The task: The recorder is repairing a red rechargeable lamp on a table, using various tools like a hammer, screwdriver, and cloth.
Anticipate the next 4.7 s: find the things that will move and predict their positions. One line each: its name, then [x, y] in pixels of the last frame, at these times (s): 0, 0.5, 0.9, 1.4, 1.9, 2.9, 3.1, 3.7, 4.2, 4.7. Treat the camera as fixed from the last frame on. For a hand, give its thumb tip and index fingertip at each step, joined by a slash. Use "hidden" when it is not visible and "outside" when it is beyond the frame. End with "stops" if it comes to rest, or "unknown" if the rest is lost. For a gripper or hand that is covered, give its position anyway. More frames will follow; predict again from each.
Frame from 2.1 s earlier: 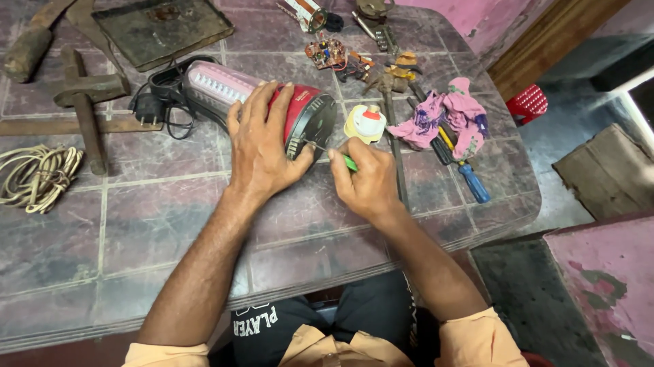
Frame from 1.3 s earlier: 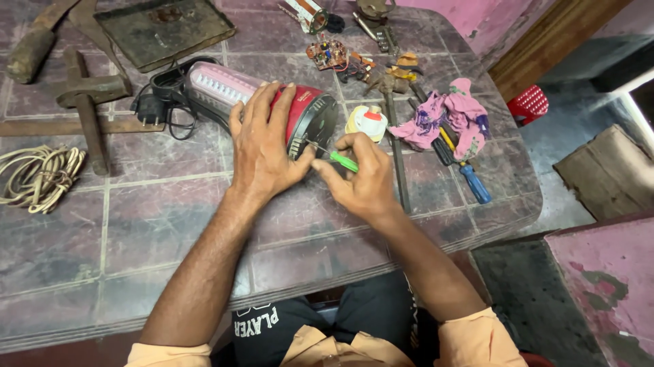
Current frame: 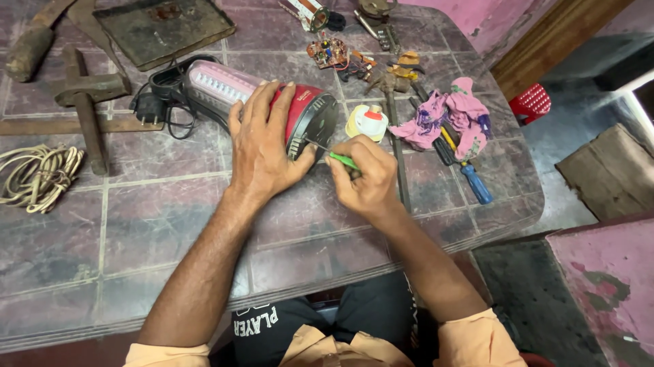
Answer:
red rechargeable lamp: [261, 106] [261, 107] [261, 108] [261, 107] [262, 106] [260, 108] [262, 106] [274, 113] stops
green-handled screwdriver: [337, 157] [339, 157] [338, 158] [339, 157] [344, 156] [342, 160] [378, 163] [371, 169] [362, 165] [360, 164]
right hand: [329, 156]/[337, 151] [330, 157]/[339, 148] [328, 161]/[334, 148] [325, 162]/[337, 149] [334, 154]/[344, 149] [342, 162]/[338, 155] [368, 163]/[371, 158] [368, 167]/[371, 165] [354, 163]/[356, 157] [353, 158]/[352, 156]

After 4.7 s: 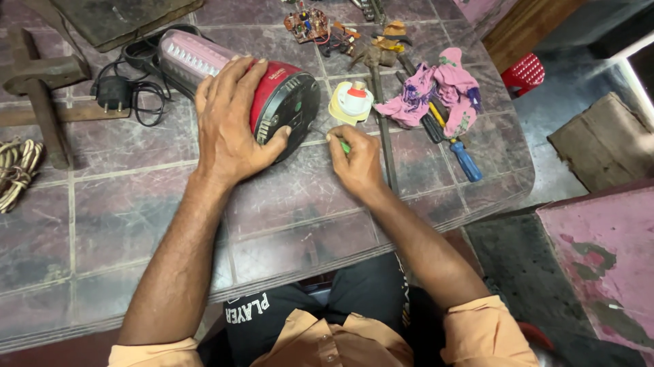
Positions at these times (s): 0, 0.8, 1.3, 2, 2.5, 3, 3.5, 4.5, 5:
right hand: [331, 137]/[331, 135] [323, 141]/[318, 136] [324, 141]/[325, 127] [326, 147]/[328, 138] [325, 145]/[327, 136] [329, 145]/[329, 131] [326, 145]/[329, 134] [331, 141]/[336, 133] [329, 141]/[336, 126]

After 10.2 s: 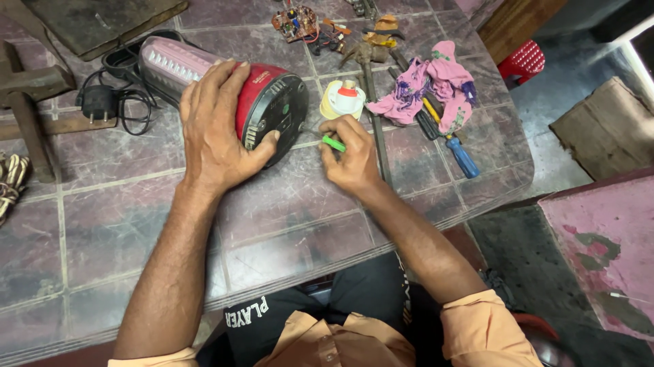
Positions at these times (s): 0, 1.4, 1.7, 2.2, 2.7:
green-handled screwdriver: [329, 141] [329, 141] [332, 142] [328, 143] [352, 139]
right hand: [321, 141]/[323, 131] [326, 138]/[325, 123] [326, 136]/[326, 124] [323, 141]/[323, 129] [352, 144]/[350, 135]

